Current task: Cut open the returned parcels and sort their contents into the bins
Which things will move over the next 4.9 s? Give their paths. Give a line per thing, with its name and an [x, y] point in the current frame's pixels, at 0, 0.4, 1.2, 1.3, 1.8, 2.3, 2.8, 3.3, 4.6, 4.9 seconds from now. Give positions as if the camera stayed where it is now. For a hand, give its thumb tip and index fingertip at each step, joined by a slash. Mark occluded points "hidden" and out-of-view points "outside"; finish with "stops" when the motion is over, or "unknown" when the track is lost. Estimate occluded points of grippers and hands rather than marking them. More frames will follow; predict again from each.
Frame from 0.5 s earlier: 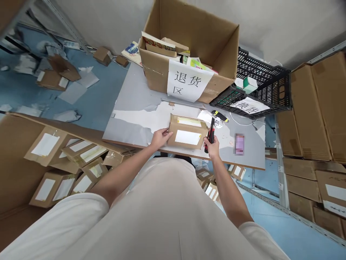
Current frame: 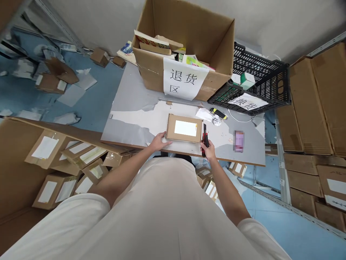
small taped cardboard parcel: [184, 130] [184, 129] [185, 130] [185, 132] [186, 132] [188, 133] [189, 125] [189, 126] [189, 120] [192, 127]
red and black utility knife: [205, 139] [203, 138] [199, 128] [190, 130] [186, 131] [220, 139] [218, 134] [217, 134] [218, 136] [207, 127]
left hand: [171, 141]/[167, 131] [168, 140]/[168, 136] [179, 140]/[185, 137] [179, 141]/[184, 138] [179, 142]/[183, 139] [178, 141]/[183, 138] [187, 139]/[183, 121] [189, 137]/[183, 118] [192, 132]/[178, 116] [186, 139]/[182, 129]
right hand: [201, 143]/[203, 142] [197, 143]/[202, 142] [200, 133]/[199, 125] [194, 135]/[189, 126] [191, 137]/[183, 130] [232, 145]/[217, 137] [216, 137]/[215, 129] [215, 138]/[212, 128] [215, 141]/[214, 134] [203, 129]/[200, 126]

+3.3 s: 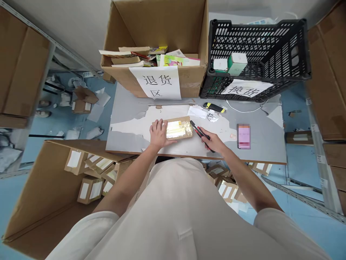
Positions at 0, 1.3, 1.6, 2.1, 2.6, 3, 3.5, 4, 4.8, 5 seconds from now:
red and black utility knife: [201, 135] [196, 142] [184, 132] [188, 155] [193, 128] [195, 128] [195, 133] [192, 132] [201, 148] [207, 140]
left hand: [175, 140]/[166, 122] [176, 135]/[160, 121] [169, 144]/[165, 134] [172, 124]/[169, 109] [159, 134]/[155, 132] [169, 141]/[165, 120] [176, 138]/[170, 116] stops
right hand: [203, 138]/[200, 127] [198, 144]/[200, 134] [186, 131]/[185, 128] [190, 148]/[189, 149] [197, 124]/[195, 122] [199, 134]/[201, 124] [199, 139]/[200, 126] [198, 138]/[197, 126] [206, 152]/[208, 140] [211, 147]/[215, 137]

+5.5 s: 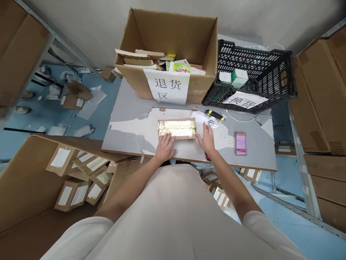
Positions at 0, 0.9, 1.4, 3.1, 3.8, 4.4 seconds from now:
small taped cardboard parcel: [177, 129] [174, 126] [170, 128] [166, 126] [163, 114] hidden
white foam wrapping sleeve: hidden [177, 127] [177, 127] hidden [174, 123] [142, 121]
peach-covered paperback book: hidden hidden hidden hidden [176, 124] [151, 129]
left hand: [175, 150]/[175, 137] [171, 147]/[172, 135] [162, 138]/[164, 121] [170, 142]/[160, 121] [171, 136]/[162, 116] [132, 132]/[144, 123]
right hand: [197, 135]/[202, 125] [190, 113]/[189, 110] [186, 143]/[184, 141] unknown

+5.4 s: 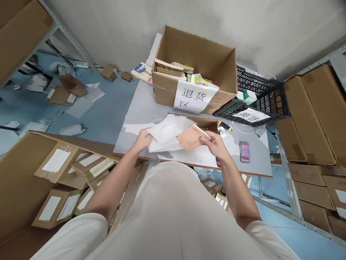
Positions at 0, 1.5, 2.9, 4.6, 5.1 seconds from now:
small taped cardboard parcel: [204, 127] [204, 127] [204, 127] [204, 127] [220, 127]
red and black utility knife: [218, 162] [218, 162] [218, 162] [218, 153] [218, 155]
white foam wrapping sleeve: [167, 134] [151, 122] [151, 122] [161, 127] [178, 125]
peach-covered paperback book: [192, 137] [206, 149] [196, 136] [205, 85] [205, 85]
left hand: [157, 133]/[158, 134] [193, 151]/[198, 150] [184, 145]/[185, 143] [164, 128]/[163, 131] [189, 136]/[186, 134]
right hand: [200, 138]/[196, 137] [216, 132]/[207, 122] [211, 124]/[207, 122] [222, 151]/[221, 149] unknown

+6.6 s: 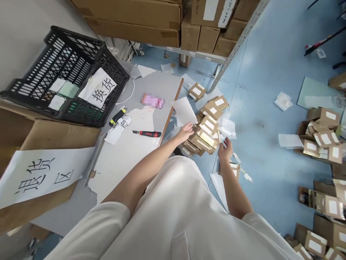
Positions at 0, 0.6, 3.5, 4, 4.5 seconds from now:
taped cardboard parcel with white label: hidden hidden [75, 256] [82, 254] [82, 254]
left hand: [194, 132]/[193, 122] [107, 161]/[107, 158] outside/[104, 257] unknown
right hand: [222, 143]/[225, 137] [147, 118]/[146, 113] [58, 251]/[45, 244] outside unknown

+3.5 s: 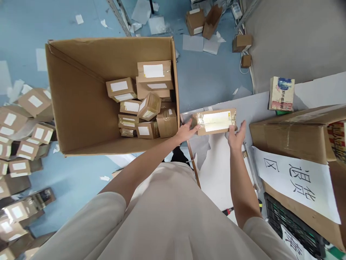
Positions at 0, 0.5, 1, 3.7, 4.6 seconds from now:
taped cardboard parcel with white label: [149, 106] [149, 106] hidden [215, 147] [215, 147]
long taped cardboard parcel with white label: [147, 130] [147, 130] [147, 130] [138, 123] [264, 223]
right hand: [232, 126]/[245, 120] [152, 114]/[153, 105] unknown

